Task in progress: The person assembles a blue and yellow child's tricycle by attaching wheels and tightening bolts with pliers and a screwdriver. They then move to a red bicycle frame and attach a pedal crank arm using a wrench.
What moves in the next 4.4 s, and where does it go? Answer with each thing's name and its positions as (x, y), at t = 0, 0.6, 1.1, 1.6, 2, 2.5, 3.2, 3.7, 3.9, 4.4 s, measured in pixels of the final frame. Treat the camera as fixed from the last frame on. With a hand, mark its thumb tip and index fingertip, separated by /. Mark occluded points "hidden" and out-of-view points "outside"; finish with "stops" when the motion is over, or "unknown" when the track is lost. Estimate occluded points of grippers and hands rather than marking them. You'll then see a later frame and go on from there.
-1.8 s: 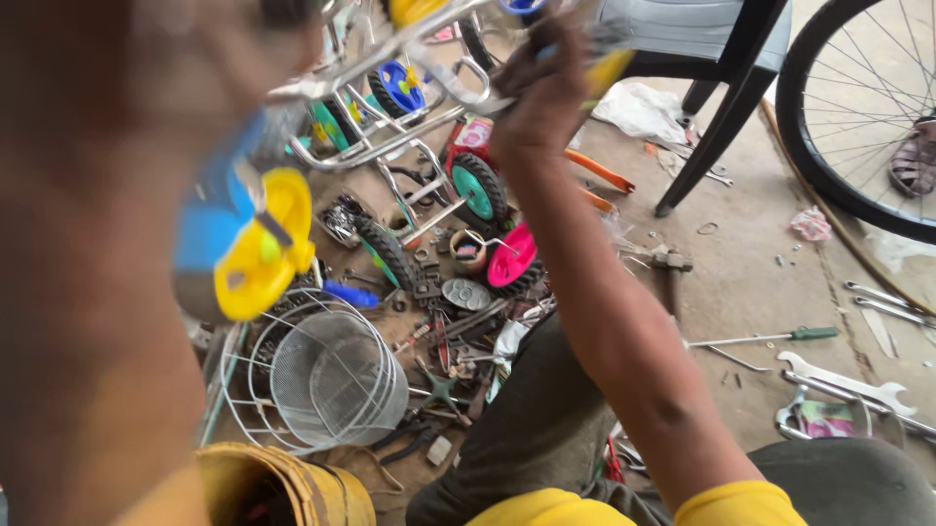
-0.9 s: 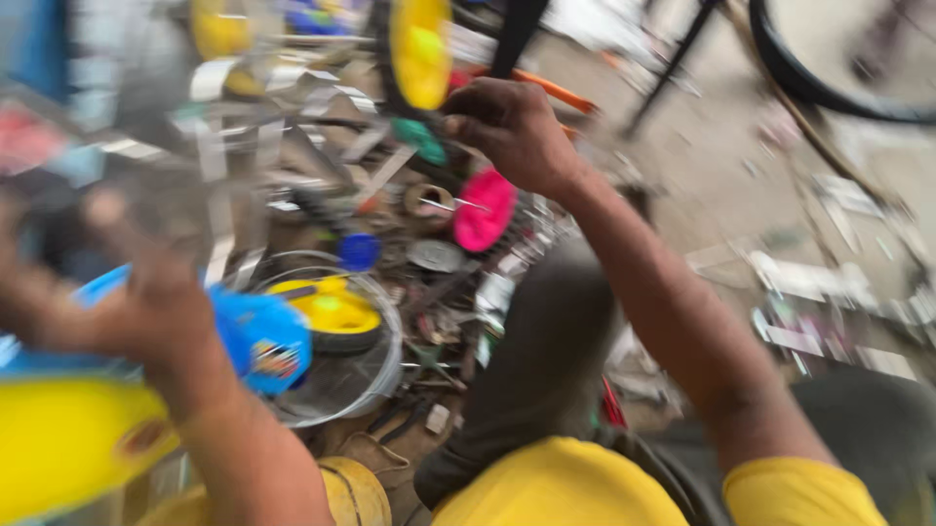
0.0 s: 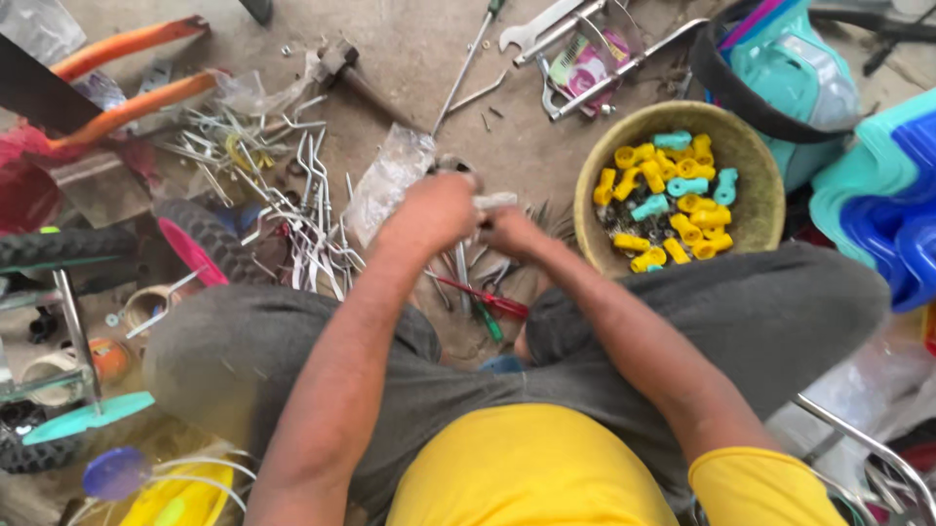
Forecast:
red screwdriver: (487, 298) (489, 295) (510, 154) (440, 249) (515, 219) (515, 278) (498, 133) stops
small crumpled clear plastic bag: (488, 216) (488, 216) (488, 216) (488, 216) (488, 216) (490, 200) (489, 103) stops
chrome tube frame: (600, 51) (600, 51) (600, 51) (600, 51) (600, 51) (600, 51) (600, 51) (610, 15) outside outside
left hand: (464, 203)/(466, 192) (447, 167)/(450, 148) (440, 175)/(447, 159) (450, 174)/(453, 159) (451, 182)/(453, 172) (451, 190)/(456, 179) (457, 198)/(457, 189) (451, 221)/(454, 205) (457, 217)/(458, 201) (490, 184)/(488, 168)
right hand: (471, 238)/(471, 223) (470, 268)/(465, 258) (509, 138)/(506, 129) (456, 239)/(456, 232) (514, 232)/(535, 217) (501, 218)/(527, 208) (552, 133)/(568, 122) (563, 83)/(567, 92) (587, 39)/(588, 59) (729, 69)/(723, 61)

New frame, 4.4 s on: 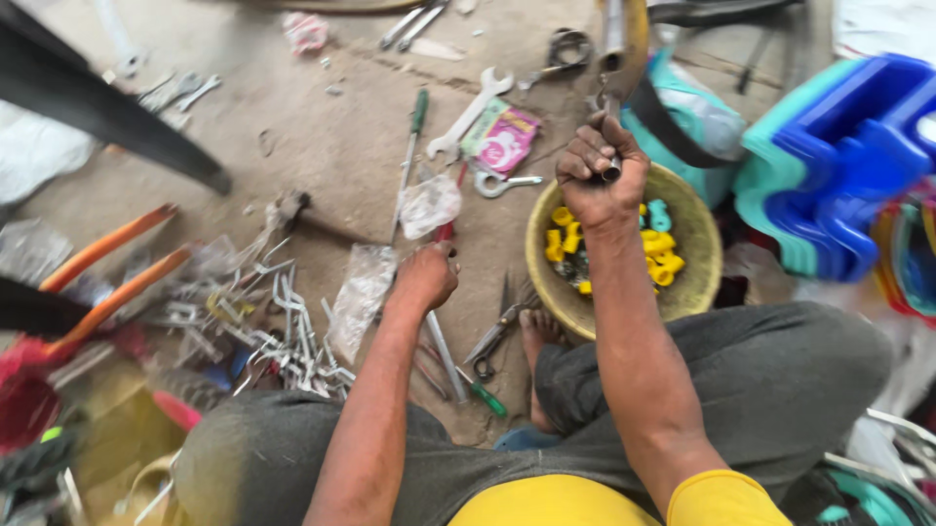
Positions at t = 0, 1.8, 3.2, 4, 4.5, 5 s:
large metal scissors: (497, 330) (497, 330) (424, 221) (434, 213) stops
red-handled pliers: (430, 368) (390, 318) (320, 255) stops
short green screwdriver: (484, 394) (484, 394) (484, 394) (338, 294) (334, 261) (330, 230)
left hand: (455, 267)/(450, 253) (432, 313)/(420, 311) (433, 264)/(419, 254) (369, 189)/(359, 178) outside unknown
right hand: (615, 127)/(607, 123) (689, 179)/(673, 153) (454, 232)/(456, 219) (523, 176)/(506, 168) (499, 151)/(493, 152) (531, 103)/(527, 93)

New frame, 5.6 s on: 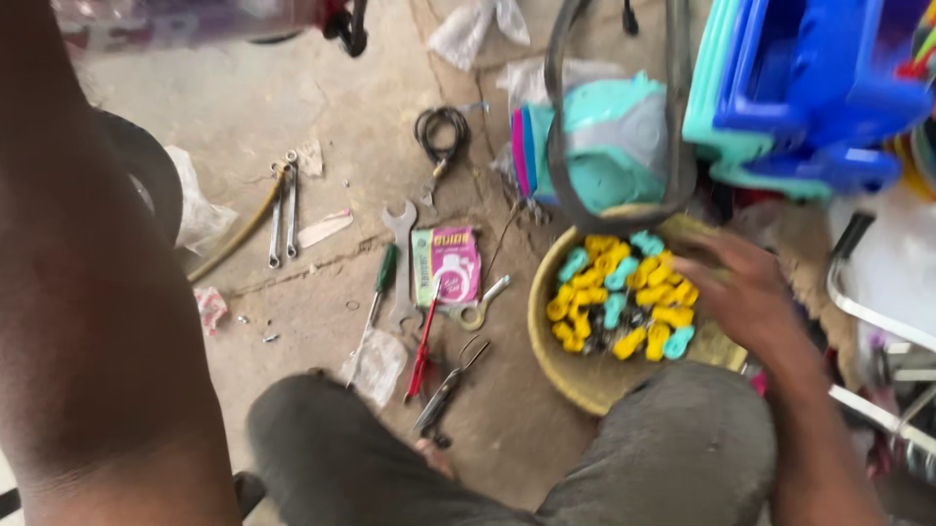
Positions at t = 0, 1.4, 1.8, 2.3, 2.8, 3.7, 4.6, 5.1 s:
large metal scissors: (443, 394) (443, 394) (476, 361) (432, 321) (345, 288) (340, 291) hidden outside
bowl of yellow and teal parts: (636, 310) (667, 286) stops
red plastic-wrapped bicycle: (278, 15) (77, 53) (187, 10) stops
left hand: (196, 69)/(158, 49) (320, 21)/outside (483, 363)/(480, 362) (454, 302)/(444, 297) (336, 238)/(347, 237) (345, 163)/(376, 160) outside outside
right hand: (677, 281)/(682, 252) (751, 274)/(767, 258) (429, 319)/(414, 289) (445, 257)/(433, 217) (378, 289)/(375, 215) (413, 200)/(400, 177) (489, 15)/(301, 23) (201, 129)/(169, 40)

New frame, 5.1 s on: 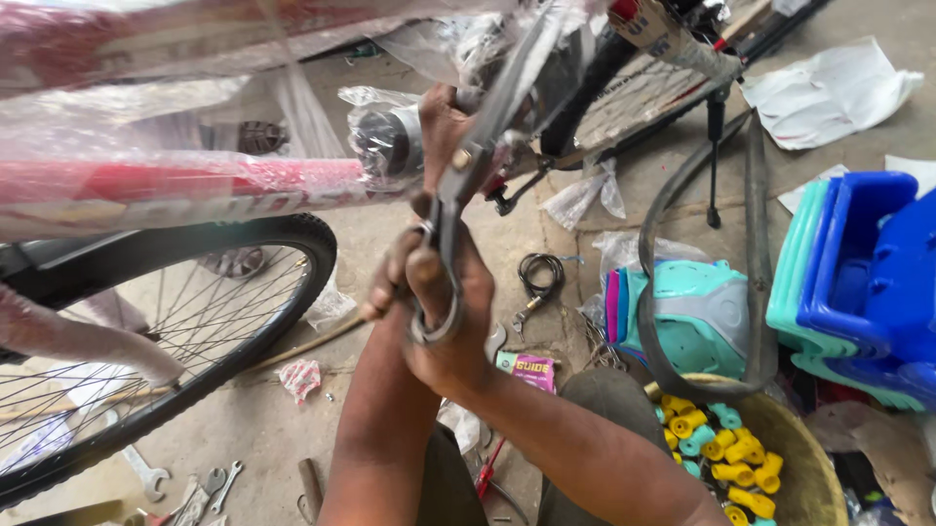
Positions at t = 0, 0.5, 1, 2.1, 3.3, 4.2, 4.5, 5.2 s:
large metal scissors: (468, 161) (617, 116) (591, 117) hidden (490, 423) stops
black bicycle pedal: (493, 63) (508, 74) (502, 73) (518, 208) (479, 330) (414, 275) (480, 305) (474, 293)
clear plastic pedal bag: (478, 53) (484, 55) (477, 50) (534, 205) (481, 301) (407, 263) (470, 288) (472, 283)
knotted white plastic strip: hidden hidden (525, 8) (493, 148) (534, 322) outside (504, 500) (504, 500)
left hand: (479, 145)/(475, 131) (499, 92)/(490, 85) (498, 98)/(488, 81) (508, 205)/(506, 166) (458, 324)/(463, 293) (410, 262)/(379, 253) (464, 290)/(434, 275) (492, 299)/(440, 283)
right hand: (436, 266)/(416, 203) (580, 210)/(643, 112) (559, 199)/(613, 105) unknown

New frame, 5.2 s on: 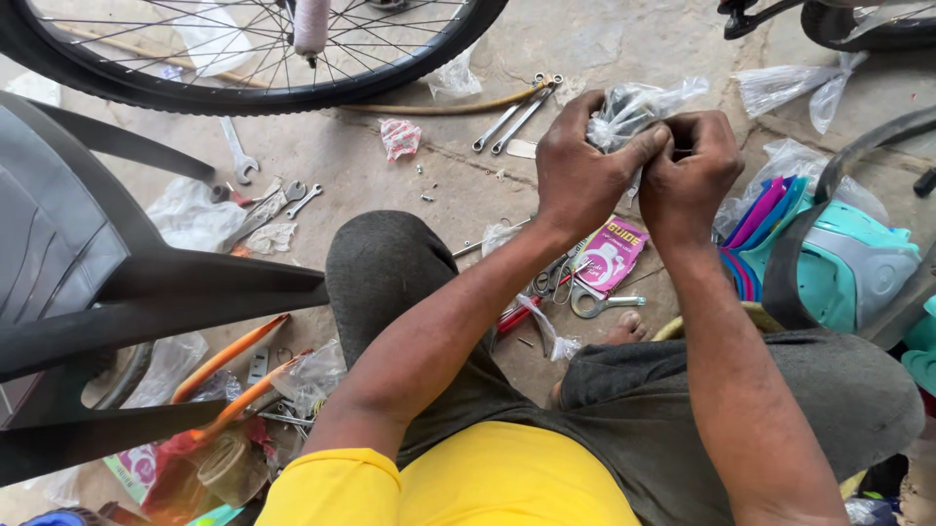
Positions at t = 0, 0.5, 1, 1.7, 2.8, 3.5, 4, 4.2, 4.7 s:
black bicycle pedal: (632, 124) (612, 160) (621, 173) (620, 215) (595, 163) (668, 171) (653, 200) (657, 207) (629, 188)
black bicycle pedal: hidden hidden hidden hidden hidden (660, 184) (675, 235) (680, 236) (616, 210)
clear plastic pedal bag: (638, 111) (606, 134) (611, 141) (610, 189) (587, 111) (553, 204) stops
left hand: (657, 134)/(602, 95) (606, 146)/(588, 113) (630, 153)/(603, 118) (615, 206)/(627, 172) (582, 90)/(575, 122) (634, 177)/(628, 108) (679, 264)/(663, 166) (693, 272)/(667, 167) (619, 179)/(590, 132)
right hand: (666, 127)/(672, 130) (726, 107)/(732, 110) (643, 139)/(651, 137) (637, 143)/(636, 142) (556, 184)/(616, 156) (703, 175)/(679, 125) (697, 219)/(665, 148) (710, 211)/(665, 153) (626, 178)/(631, 172)

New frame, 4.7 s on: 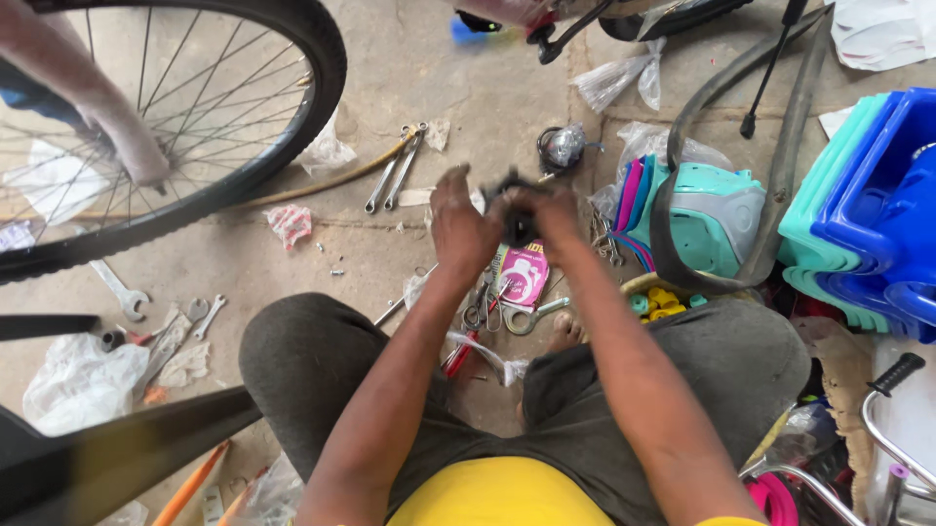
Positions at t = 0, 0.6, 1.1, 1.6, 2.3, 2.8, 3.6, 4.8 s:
black bicycle pedal: (519, 202) (601, 112) (615, 93) (614, 102) (616, 109) (613, 106) (600, 100) hidden
black bicycle pedal: (512, 228) (504, 271) stops
left hand: (505, 199)/(465, 165) (541, 152)/(528, 133) (583, 49)/(615, 18) (588, 58)/(613, 56) (590, 72)/(615, 54) (591, 67)/(608, 60) (583, 47)/(596, 49) (279, 279)/(271, 281)
right hand: (512, 194)/(516, 186) (604, 113)/(617, 77) (612, 85)/(632, 65) (619, 91)/(634, 68) (612, 101)/(630, 85) (613, 96)/(625, 83) (651, 76)/(649, 71) (351, 291)/(349, 283)

